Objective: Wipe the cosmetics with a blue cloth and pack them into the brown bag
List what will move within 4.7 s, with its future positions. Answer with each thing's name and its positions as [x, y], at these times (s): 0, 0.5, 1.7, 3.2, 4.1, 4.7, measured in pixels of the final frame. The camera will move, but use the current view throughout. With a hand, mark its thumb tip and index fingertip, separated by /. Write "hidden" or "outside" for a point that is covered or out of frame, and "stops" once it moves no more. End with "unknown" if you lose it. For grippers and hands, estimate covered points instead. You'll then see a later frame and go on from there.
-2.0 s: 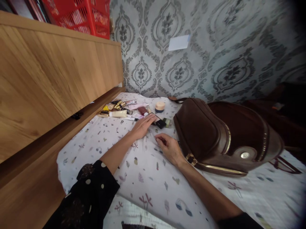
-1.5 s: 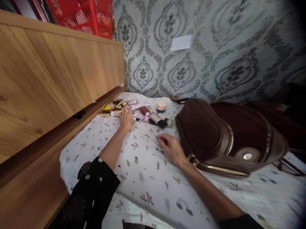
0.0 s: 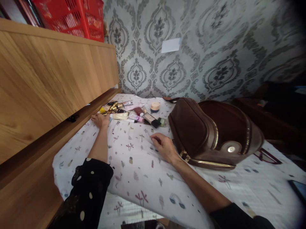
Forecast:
blue cloth: [110, 118] [114, 122] hidden [137, 139] stops
gold square compact with round black top: hidden [114, 109] [150, 133] [152, 141] stops
left hand: [109, 114]/[99, 113] [120, 110]/[118, 109] unknown
right hand: [153, 140]/[149, 139] [154, 140]/[150, 139] [149, 140]/[151, 130] [142, 149]/[148, 133] stops

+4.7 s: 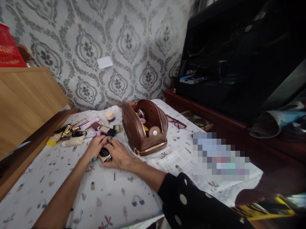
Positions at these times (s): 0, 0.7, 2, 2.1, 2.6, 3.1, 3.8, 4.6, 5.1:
right hand: [99, 167]/[103, 147] [121, 119]/[117, 120] [137, 115]/[139, 112] [137, 114]/[139, 111] [138, 115]/[140, 111] [139, 116]/[141, 113] [140, 112]/[140, 108] [138, 113]/[140, 109] [140, 123]/[140, 119]

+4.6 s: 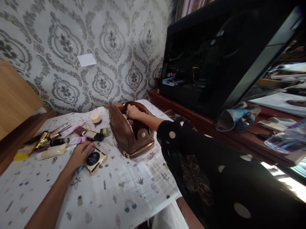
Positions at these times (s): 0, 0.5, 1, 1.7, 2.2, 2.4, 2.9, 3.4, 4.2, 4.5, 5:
right hand: [125, 115]/[127, 111] [128, 126]/[128, 121] [126, 124]/[128, 121] [130, 111]/[130, 113] [128, 115]/[130, 114] [126, 118]/[128, 115] [129, 118]/[128, 118] [157, 143]/[140, 143] [101, 162]/[95, 156] [93, 160]/[92, 152] [93, 160]/[91, 154]

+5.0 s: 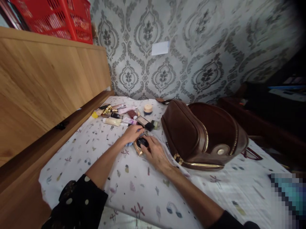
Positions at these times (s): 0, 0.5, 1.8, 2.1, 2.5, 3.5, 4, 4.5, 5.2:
blue cloth: [130, 144] [128, 144] [113, 129] hidden hidden [132, 145] stops
black bottle with silver cap: [116, 116] [116, 116] hidden hidden hidden [137, 133] [137, 134] stops
left hand: [144, 129]/[141, 135] [143, 129]/[141, 135] [120, 118]/[125, 116] [121, 118]/[123, 120] unknown
right hand: [143, 144]/[141, 138] [142, 144]/[140, 138] [140, 145]/[141, 139] [140, 145]/[141, 139] [140, 145]/[141, 139] [146, 144]/[147, 134] [207, 101]/[193, 100] [185, 119]/[188, 115] [189, 118]/[189, 114]

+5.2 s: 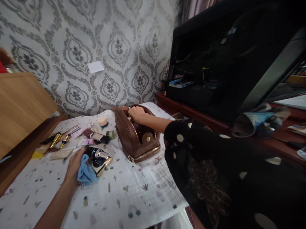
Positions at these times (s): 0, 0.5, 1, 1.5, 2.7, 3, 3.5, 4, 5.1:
blue cloth: [87, 171] [86, 172] [85, 172] [85, 172] [76, 161] [92, 154] [89, 171] [82, 159] [89, 167]
left hand: [85, 147]/[85, 151] [86, 148]/[86, 150] [86, 148]/[86, 149] [86, 148]/[86, 151] [63, 141]/[66, 143] [89, 140]/[91, 141] [90, 149]/[92, 156] [75, 142]/[84, 147] [82, 144]/[92, 149]

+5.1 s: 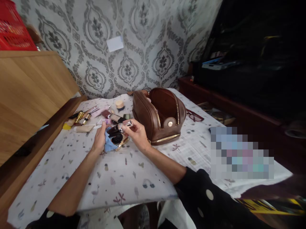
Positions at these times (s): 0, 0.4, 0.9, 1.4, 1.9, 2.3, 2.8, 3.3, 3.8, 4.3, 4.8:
blue cloth: [109, 142] [116, 144] [115, 145] [112, 143] [108, 142] [102, 141] [105, 140] [106, 138] [105, 138] [104, 140] [103, 141]
black bottle with silver cap: [119, 128] [122, 129] [118, 128] [114, 126] [111, 134] [111, 133] [112, 132] [115, 132] [113, 129] [113, 130] [112, 132]
left hand: [104, 121]/[111, 127] [118, 132]/[120, 130] [119, 131]/[118, 123] [114, 128]/[114, 127] [106, 123]/[109, 122] [102, 122]/[106, 118] [106, 121]/[107, 120] [107, 121]/[105, 122] [110, 125]/[110, 120] [108, 124]/[111, 119] [105, 123]/[110, 121]
right hand: [121, 126]/[123, 125] [121, 127]/[126, 130] [122, 128]/[122, 127] [113, 140]/[114, 127] [111, 148]/[111, 130] [113, 138]/[113, 142] [110, 144]/[115, 140] [116, 141]/[121, 133] [112, 139]/[119, 138] [114, 139]/[119, 139] [114, 137]/[117, 141]

